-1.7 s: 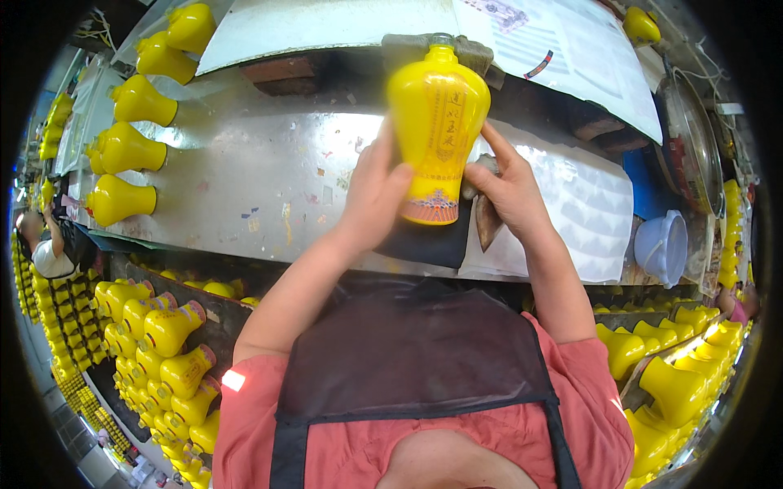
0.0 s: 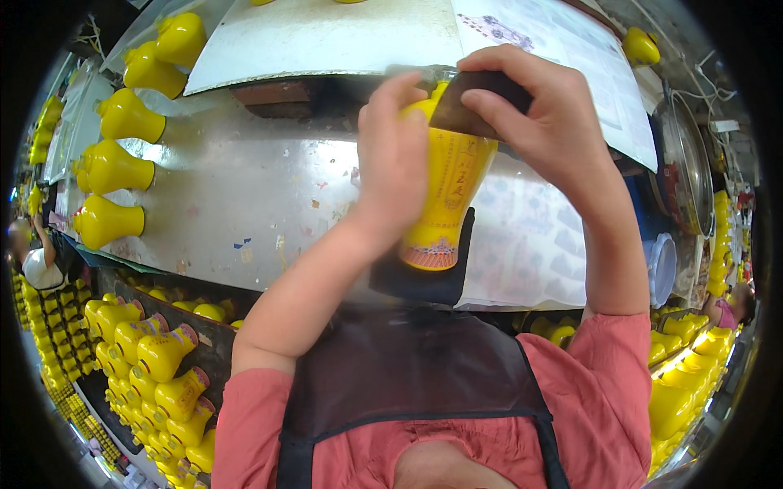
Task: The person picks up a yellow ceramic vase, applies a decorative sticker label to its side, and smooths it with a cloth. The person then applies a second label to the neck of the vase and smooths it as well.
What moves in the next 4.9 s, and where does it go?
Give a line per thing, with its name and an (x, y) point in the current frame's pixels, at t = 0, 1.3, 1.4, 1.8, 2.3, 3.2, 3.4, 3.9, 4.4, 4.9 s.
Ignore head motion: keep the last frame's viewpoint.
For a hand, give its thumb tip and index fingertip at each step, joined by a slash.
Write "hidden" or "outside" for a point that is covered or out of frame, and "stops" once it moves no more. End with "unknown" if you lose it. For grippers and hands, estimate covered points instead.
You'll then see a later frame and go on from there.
flat brown scraper: (477, 104) (452, 244) (462, 244) (494, 169) (480, 121) (485, 108) (487, 98) (467, 83) (492, 117) (437, 237)
left hand: (424, 116)/(413, 81) (457, 127)/(462, 103) (452, 125)/(457, 101) (443, 169)/(392, 95) (456, 196)/(398, 102) (460, 194)/(403, 100) (461, 192)/(406, 99) (466, 120)/(429, 91) (445, 105)/(431, 96) (438, 97)/(430, 93)
right hand: (472, 85)/(468, 55) (465, 256)/(468, 255) (472, 249)/(480, 245) (494, 172)/(514, 148) (479, 120)/(491, 94) (482, 100)/(501, 80) (490, 83)/(506, 66) (466, 77)/(471, 64) (489, 97)/(501, 81) (442, 254)/(438, 253)

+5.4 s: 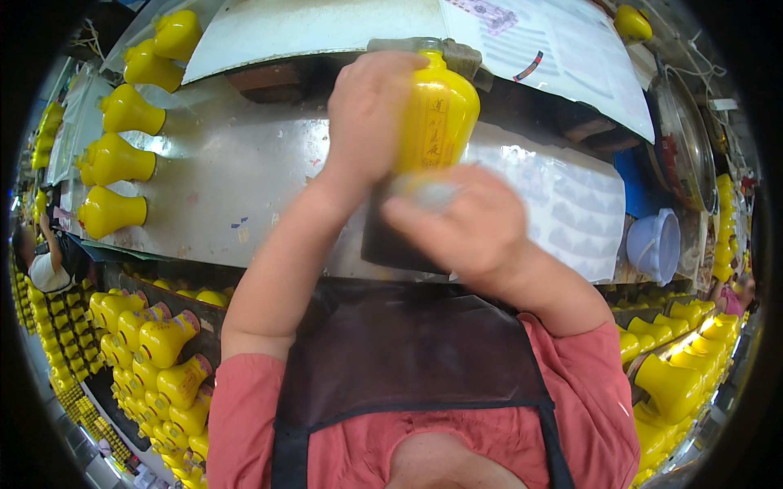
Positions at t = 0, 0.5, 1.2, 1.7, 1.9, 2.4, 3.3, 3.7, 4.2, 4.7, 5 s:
yellow ceramic vase: (431, 141) (426, 141) (428, 142) (421, 138) (415, 130) (420, 137) stops
flat brown scraper: (410, 196) (494, 116) (458, 59) (450, 159) (488, 143) (550, 120) (527, 134) (511, 81) (533, 144) (523, 143) (549, 145)
purple floral decal: (487, 13) (487, 13) (487, 13) (487, 13) (487, 13) (487, 13) (487, 13) (471, 10) (489, 31) (485, 50) (507, 67)
curved dark red decal strip: (530, 67) (530, 67) (530, 67) (530, 67) (530, 67) (527, 69) (570, 65) stops
left hand: (406, 66)/(411, 61) (430, 115)/(402, 61) (437, 193)/(382, 107) (432, 220)/(399, 132) (418, 209)/(371, 129) (418, 216)/(385, 140) (432, 226)/(389, 151) (431, 220)/(391, 147) (431, 224)/(390, 147) (376, 138)/(354, 97) (417, 128)/(387, 77)
right hand: (411, 223)/(402, 209) (493, 120)/(504, 99) (457, 54)/(457, 34) (451, 193)/(448, 182) (427, 217)/(416, 214) (547, 64)/(536, 57) (519, 72)/(518, 72) (504, 33)/(489, 25) (519, 95)/(512, 61) (511, 94)/(502, 73) (535, 72)/(530, 68)

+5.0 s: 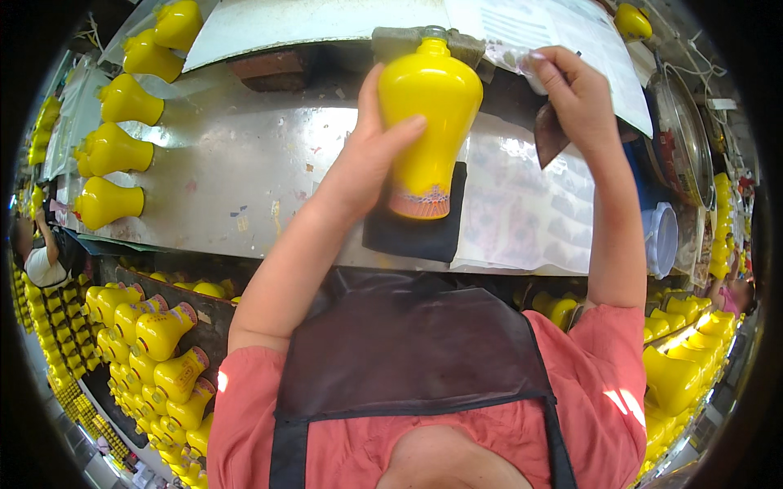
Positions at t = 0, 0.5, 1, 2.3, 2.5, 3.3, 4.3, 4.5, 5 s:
flat brown scraper: (549, 136) (493, 182) hidden (490, 185) (495, 188) (479, 224) (462, 223) stops
purple floral decal: (510, 57) (440, 76) (436, 129) (434, 126) (429, 128) (428, 125) (428, 122) (429, 124) (435, 126)
left hand: (420, 115)/(390, 66) (417, 109)/(392, 69) (429, 91)/(399, 51) (420, 136)/(383, 84) (414, 129)/(396, 82) (401, 145)/(373, 95) (418, 145)/(383, 70) (416, 141)/(397, 71) (428, 153)/(429, 84)
right hand: (536, 64)/(531, 60) (485, 111)/(473, 82) (433, 208)/(433, 169) (452, 102)/(466, 66) (460, 124)/(468, 63) (446, 156)/(475, 99) (446, 147)/(475, 90) stops

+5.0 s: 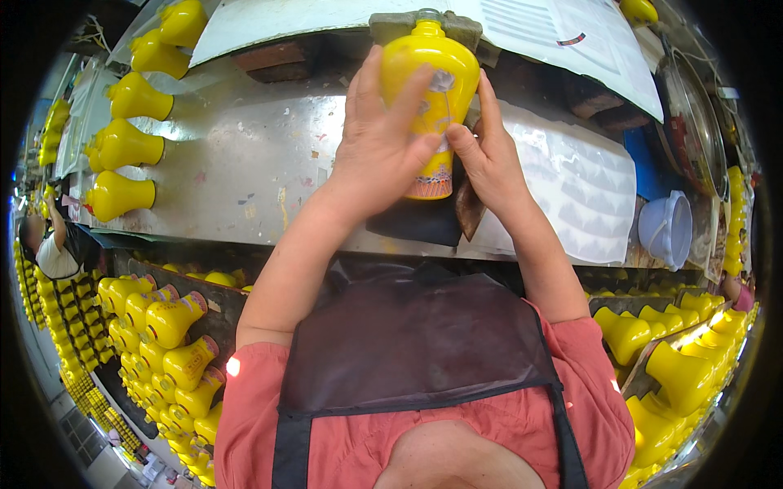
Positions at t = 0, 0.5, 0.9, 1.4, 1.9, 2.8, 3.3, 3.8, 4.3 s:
flat brown scraper: (469, 208) (476, 213) (481, 211) (481, 212) (479, 210) (478, 193) (481, 160) (503, 127) (525, 147)
left hand: (430, 136)/(427, 66) (426, 135)/(428, 72) (423, 130)/(425, 65) (431, 137)/(429, 72) (424, 132)/(398, 60) (430, 140)/(379, 71) (452, 137)/(393, 69) (454, 140)/(396, 69) (440, 120)/(400, 65)
right hand: (448, 127)/(481, 74) (439, 139)/(472, 78) (448, 142)/(471, 76) (450, 133)/(474, 80) (455, 126)/(469, 85) (441, 120)/(482, 66) (433, 79)/(471, 51) (432, 42)/(475, 53) (495, 39)/(493, 54)

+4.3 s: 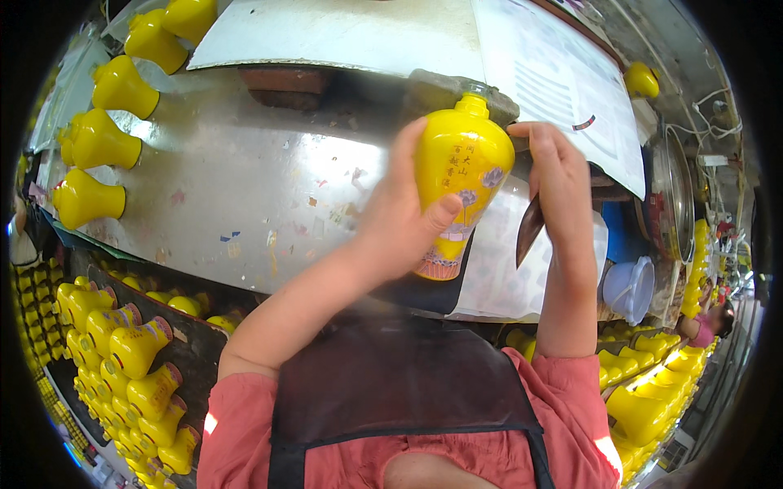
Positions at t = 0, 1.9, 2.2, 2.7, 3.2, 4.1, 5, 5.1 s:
yellow ceramic vase: (456, 183) (454, 183) (452, 184) (453, 184) (445, 181) stops
flat brown scraper: (529, 230) (501, 243) (500, 241) (507, 246) (482, 285) (477, 286) (508, 213) (480, 223)
purple floral decal: (466, 193) (462, 196) (461, 195) (461, 193) (455, 185) stops
left hand: (465, 205)/(424, 126) (456, 221)/(438, 124) (457, 221)/(440, 124) (461, 220)/(439, 122) (411, 210)/(398, 149) (428, 215)/(393, 147) (421, 212)/(392, 144) (420, 214)/(394, 146)
right hand: (527, 123)/(515, 131) (474, 173)/(470, 136) (472, 173)/(468, 134) (480, 174)/(481, 131) (465, 211)/(479, 160) (455, 210)/(476, 154) (530, 193)/(518, 176) (493, 220)/(493, 197)

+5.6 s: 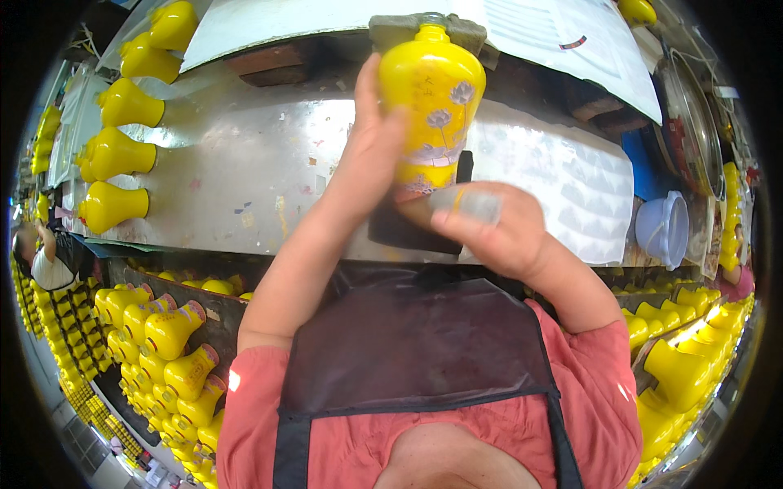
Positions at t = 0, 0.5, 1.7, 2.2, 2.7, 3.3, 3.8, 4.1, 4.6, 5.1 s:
flat brown scraper: (422, 210) (429, 205) (467, 202) (473, 203) (488, 192) (474, 82) (492, 85) (484, 39) (473, 153) (479, 153)
left hand: (412, 109)/(375, 58) (410, 105)/(368, 59) (407, 111)/(370, 60) (423, 125)/(382, 62) (436, 135)/(380, 60) (409, 92)/(377, 51) (408, 87)/(390, 50) (444, 75)/(417, 46) (404, 54)/(412, 45) (426, 87)/(415, 46)
right hand: (450, 205)/(438, 194) (461, 212)/(451, 206) (436, 148)/(481, 73) (440, 143)/(486, 65) (457, 141)/(482, 70) (491, 104)/(487, 94) (485, 100)/(499, 71) (493, 36)/(489, 11) (449, 95)/(456, 50) (447, 100)/(432, 58)

